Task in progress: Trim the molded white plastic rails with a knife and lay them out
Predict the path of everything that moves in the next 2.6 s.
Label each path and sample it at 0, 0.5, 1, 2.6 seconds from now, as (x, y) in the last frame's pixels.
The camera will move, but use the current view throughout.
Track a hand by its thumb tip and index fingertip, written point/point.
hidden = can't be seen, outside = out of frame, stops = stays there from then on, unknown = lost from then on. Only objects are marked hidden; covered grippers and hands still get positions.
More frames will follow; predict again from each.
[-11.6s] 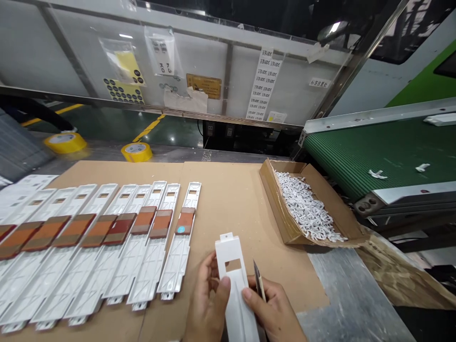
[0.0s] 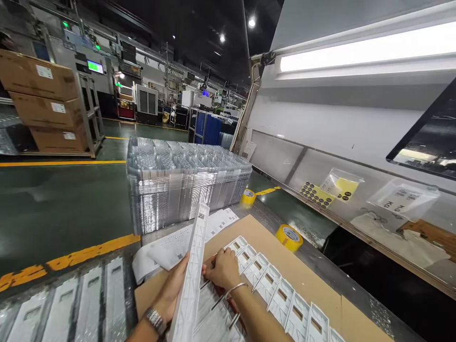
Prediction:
wide white plastic rail: (191, 277) (188, 284) (192, 280) (133, 333)
red-orange taped block: hidden hidden (232, 246) (131, 336)
left hand: (193, 254)/(202, 261) (192, 254)/(201, 264) (194, 256)/(204, 269) outside/(133, 323)
right hand: (206, 266)/(218, 256) (206, 265)/(215, 256) (227, 264)/(231, 239) (179, 304)/(182, 299)

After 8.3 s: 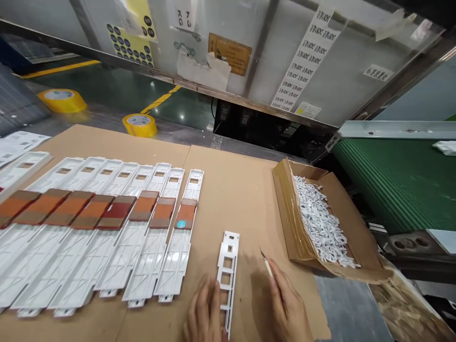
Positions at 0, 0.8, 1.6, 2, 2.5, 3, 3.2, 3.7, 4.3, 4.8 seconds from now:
craft knife with cream handle: (271, 274) (247, 258) (247, 257) (256, 249) (248, 224) (235, 207) (258, 217) (258, 264) (245, 260) (245, 260)
narrow white slotted plastic rail: (227, 283) (229, 274) (229, 275) (229, 273) (228, 271) (229, 270) (229, 273) stops
left hand: (216, 315)/(217, 283) (237, 295)/(234, 269) (235, 295)/(234, 270) (237, 295)/(235, 270) (234, 293)/(235, 271) (235, 293)/(234, 271) (230, 294)/(234, 272) (227, 299)/(237, 279) stops
right hand: (272, 280)/(268, 259) (247, 257)/(244, 255) (246, 254)/(244, 253) (247, 246)/(247, 248) (243, 230)/(247, 236) (233, 230)/(238, 234) (245, 226)/(250, 230) (259, 265)/(253, 261) (246, 260)/(245, 259) (245, 258)/(244, 260)

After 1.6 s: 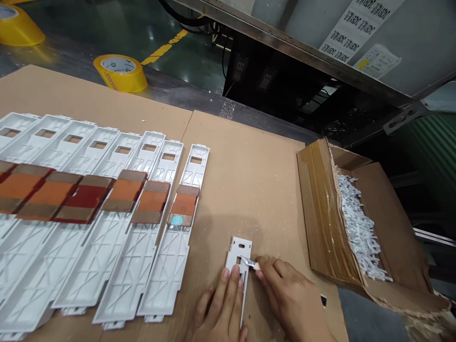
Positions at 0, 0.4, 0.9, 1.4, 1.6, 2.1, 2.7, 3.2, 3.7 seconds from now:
craft knife with cream handle: (262, 270) (274, 259) (265, 225) (251, 203) (284, 223) (278, 282) (260, 274) stops
left hand: (244, 314)/(243, 280) (247, 316)/(244, 281) (243, 313)/(245, 281) (243, 313)/(243, 280) (237, 310)/(242, 281) (233, 318)/(247, 294) stops
right hand: (262, 269)/(257, 261) (262, 254)/(262, 255) (258, 233)/(264, 242) (247, 235)/(255, 244) (265, 233)/(272, 239) (280, 287)/(269, 275) (264, 279)/(258, 268) (262, 277)/(258, 270) (260, 277)/(258, 269)

